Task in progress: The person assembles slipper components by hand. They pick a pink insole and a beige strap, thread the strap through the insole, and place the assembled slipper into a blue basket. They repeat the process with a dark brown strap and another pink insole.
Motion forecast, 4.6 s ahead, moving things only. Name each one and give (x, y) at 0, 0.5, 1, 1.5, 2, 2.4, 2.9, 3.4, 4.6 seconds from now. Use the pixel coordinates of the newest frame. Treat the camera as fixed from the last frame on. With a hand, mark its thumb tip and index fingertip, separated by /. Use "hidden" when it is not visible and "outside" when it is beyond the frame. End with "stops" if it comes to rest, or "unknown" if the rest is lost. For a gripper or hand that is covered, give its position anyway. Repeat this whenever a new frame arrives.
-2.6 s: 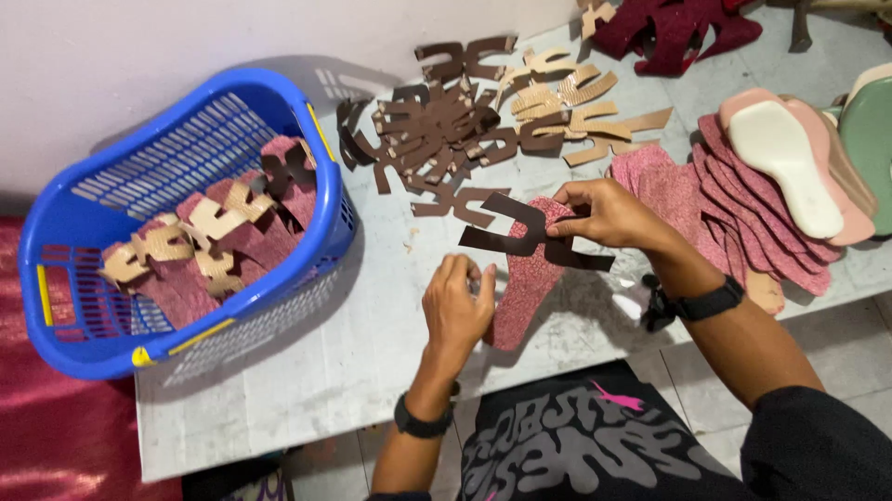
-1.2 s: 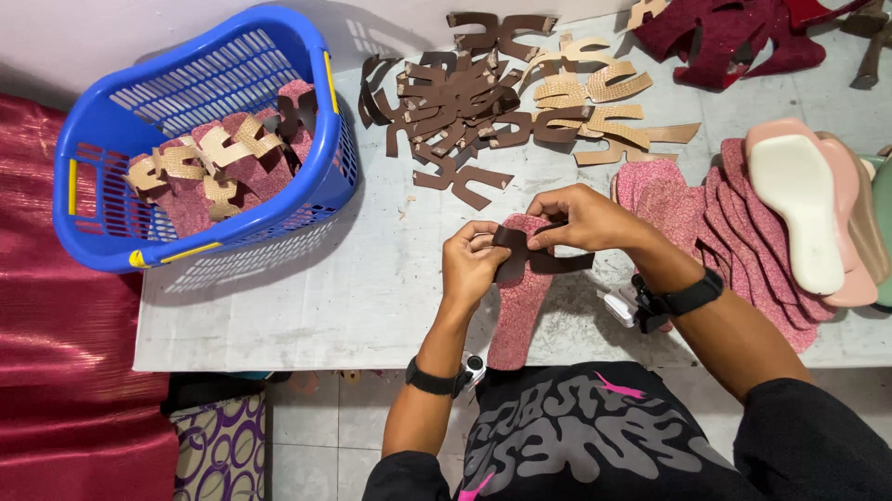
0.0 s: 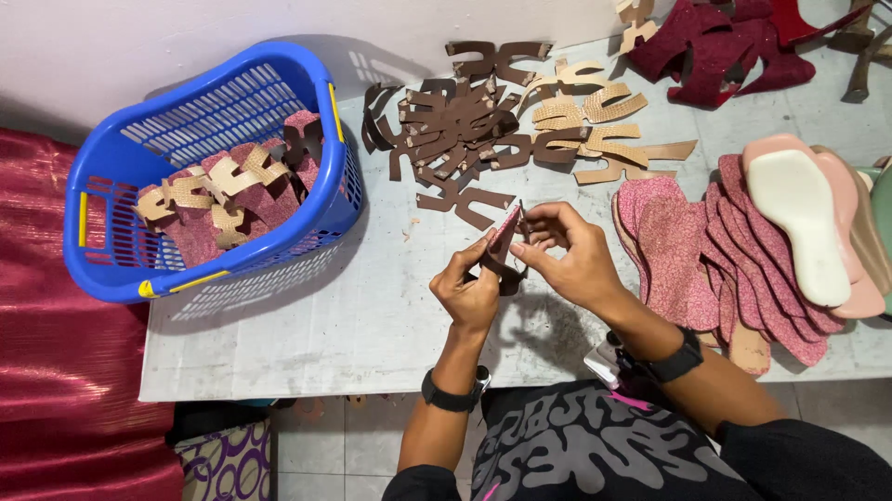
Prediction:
pink speckled insole: (499, 248) (509, 250) (518, 262) (516, 276) (516, 291) (516, 290) (510, 299) (517, 288) (544, 283)
dark brown H-shaped strap: (502, 267) (509, 266) (521, 280) (520, 287) (520, 284) (524, 287) (515, 281) (518, 280) (520, 247)
left hand: (494, 245)/(487, 244) (496, 257)/(488, 246) (497, 267)/(494, 251) (500, 267)/(492, 254) (508, 269)/(501, 257) (510, 269)/(503, 255) (508, 270)/(506, 255) (508, 269)/(509, 254) (505, 243)/(508, 224)
right hand: (520, 245)/(527, 217) (541, 217)/(542, 204) (553, 244)/(544, 230) (553, 256)/(536, 247) (539, 275)/(534, 263) (542, 270)/(529, 257) (537, 276)/(535, 268) (537, 281)/(536, 271) (552, 241)/(538, 235)

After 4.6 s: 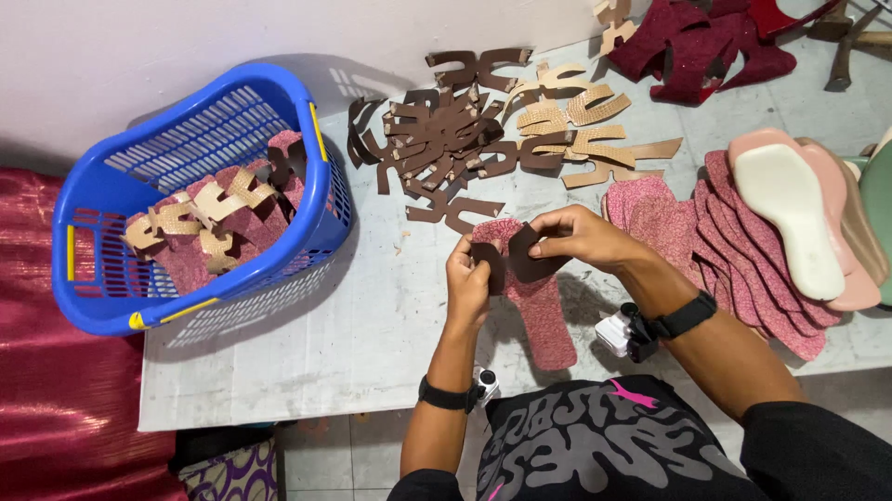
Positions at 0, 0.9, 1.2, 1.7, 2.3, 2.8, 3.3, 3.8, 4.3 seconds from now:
pink speckled insole: (532, 294) (535, 267) (536, 265) (536, 271) (538, 268) (544, 264) (544, 268) (538, 264) (546, 259)
dark brown H-shaped strap: (507, 259) (490, 242) (491, 242) (492, 245) (494, 242) (502, 241) (504, 243) (498, 240) (508, 235)
right hand: (538, 252)/(524, 246) (556, 226)/(548, 197) (541, 243)/(533, 211) (544, 243)/(535, 217) (540, 252)/(532, 238) (546, 249)/(536, 239) (540, 242)/(533, 236) (539, 239)/(537, 242) (550, 244)/(541, 237)

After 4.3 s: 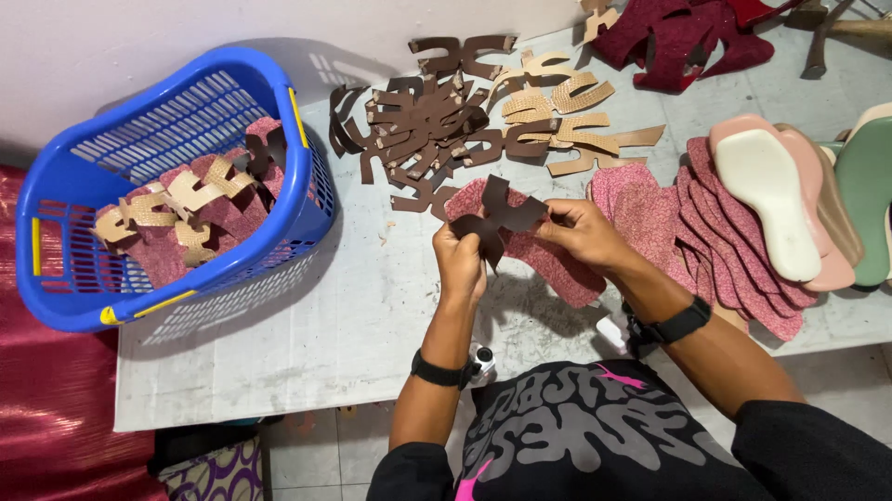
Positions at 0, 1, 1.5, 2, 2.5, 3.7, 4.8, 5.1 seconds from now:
pink speckled insole: (531, 246) (535, 263) (540, 264) (539, 268) (534, 277) (541, 269) (524, 274) (523, 267)
dark brown H-shaped strap: (493, 223) (502, 235) (510, 233) (508, 233) (508, 238) (526, 217) (502, 228) (509, 227)
left hand: (479, 236)/(481, 225) (486, 239)/(492, 226) (498, 235)/(503, 212) (495, 241)/(502, 224) (490, 246)/(496, 232) (512, 274)/(501, 247) (503, 260)/(490, 246) (502, 257)/(483, 243)
right hand: (535, 231)/(526, 224) (537, 240)/(536, 237) (542, 239)/(541, 239) (540, 245)/(531, 196) (529, 237)/(515, 218) (546, 225)/(530, 213) (527, 252)/(517, 228) (525, 253)/(518, 245)

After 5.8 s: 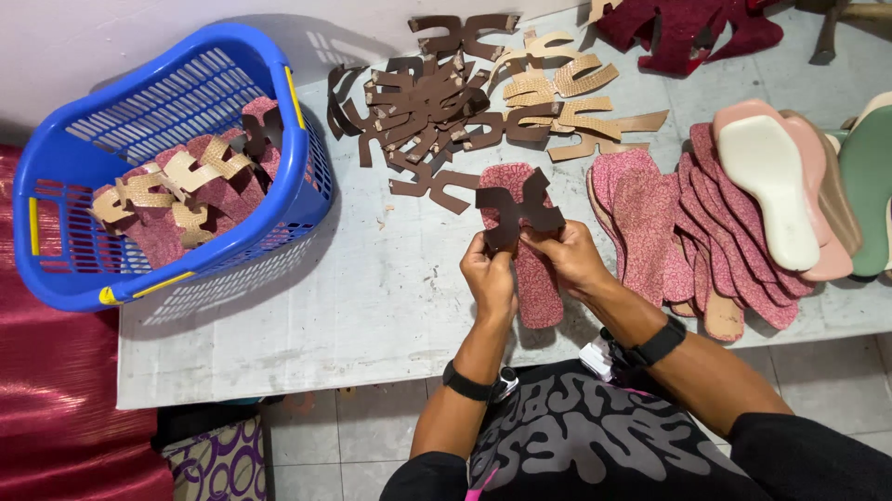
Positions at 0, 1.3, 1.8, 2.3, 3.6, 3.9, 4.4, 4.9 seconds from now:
pink speckled insole: (528, 250) (511, 244) (504, 248) (490, 245) (436, 254) (426, 261) (425, 270) (424, 270)
dark brown H-shaped strap: (519, 210) (510, 207) (502, 211) (491, 209) (428, 216) (415, 226) (411, 236) (412, 236)
left hand: (511, 240)/(507, 233) (494, 232)/(494, 228) (485, 239)/(484, 229) (473, 242)/(473, 232) (361, 244)/(350, 224) (376, 238)/(371, 217) (386, 240)/(385, 226) (385, 238)/(388, 231)
right hand: (527, 235)/(521, 227) (529, 229)/(519, 223) (518, 229)/(510, 220) (508, 233)/(500, 226) (443, 233)/(438, 235) (437, 239)/(430, 240) (431, 248)/(423, 247) (434, 251)/(425, 249)

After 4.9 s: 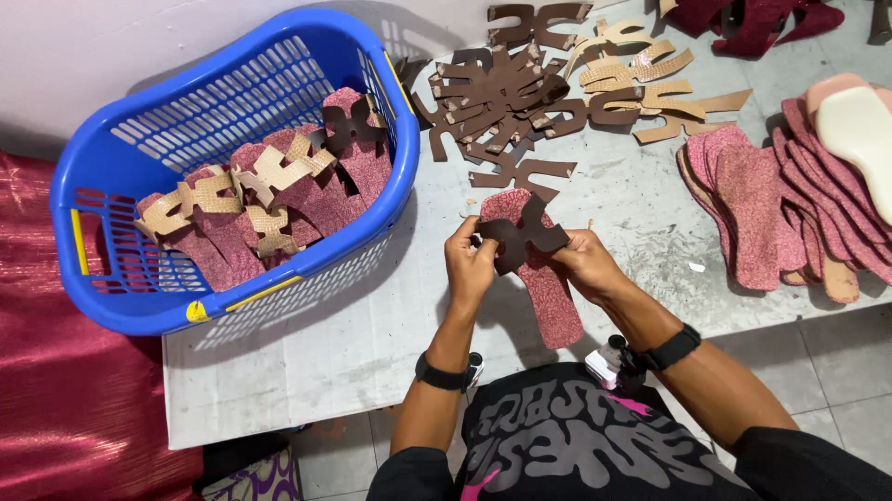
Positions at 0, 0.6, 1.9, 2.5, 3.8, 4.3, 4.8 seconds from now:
pink speckled insole: (537, 270) (548, 274) (627, 271) (616, 299) (448, 315) (368, 218) (271, 70)
dark brown H-shaped strap: (521, 234) (531, 233) (581, 231) (557, 276) (431, 294) (371, 187) (270, 63)
left hand: (495, 237)/(499, 229) (505, 235)/(499, 213) (561, 237)/(560, 236) (526, 277)/(530, 283) (402, 294)/(404, 290) (325, 189)/(330, 190) (220, 70)/(223, 77)
right hand: (542, 250)/(531, 247) (553, 252)/(541, 247) (605, 245)/(594, 240) (584, 275)/(572, 276) (454, 290)/(446, 293) (402, 199)/(385, 185) (310, 73)/(287, 59)

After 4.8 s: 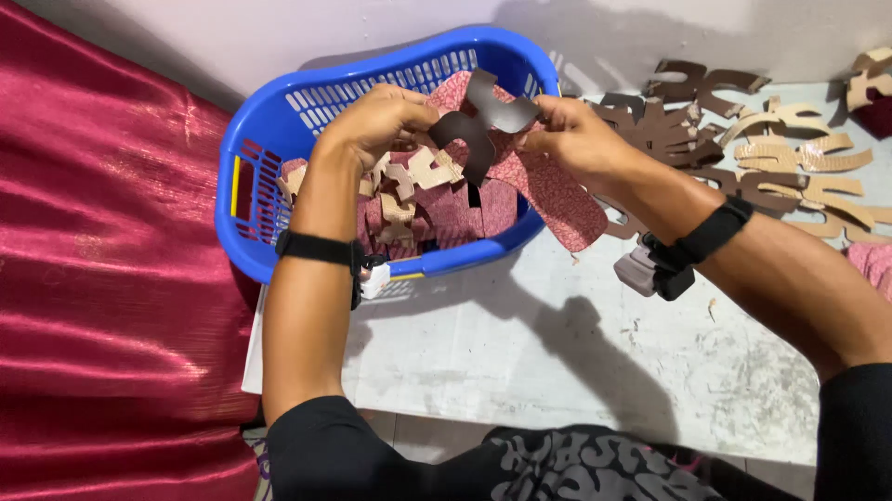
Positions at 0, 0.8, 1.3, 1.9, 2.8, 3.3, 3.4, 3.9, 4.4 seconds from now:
pink speckled insole: (523, 164) (472, 138) (461, 135) (468, 163) (474, 183) stops
dark brown H-shaped strap: (482, 124) (440, 99) (432, 100) (460, 139) (468, 164) stops
left hand: (435, 119)/(436, 126) (405, 103)/(412, 103) (401, 98)/(408, 97) (439, 123)/(433, 119) (446, 148)/(438, 142) (440, 144)/(434, 134) (440, 144)/(436, 133) (447, 143)/(436, 139) (440, 122)/(432, 134)
right hand: (517, 142)/(500, 125) (468, 115)/(456, 105) (463, 123)/(447, 112) (506, 104)/(503, 88) (512, 100)/(509, 90) (511, 116)/(506, 109) stops

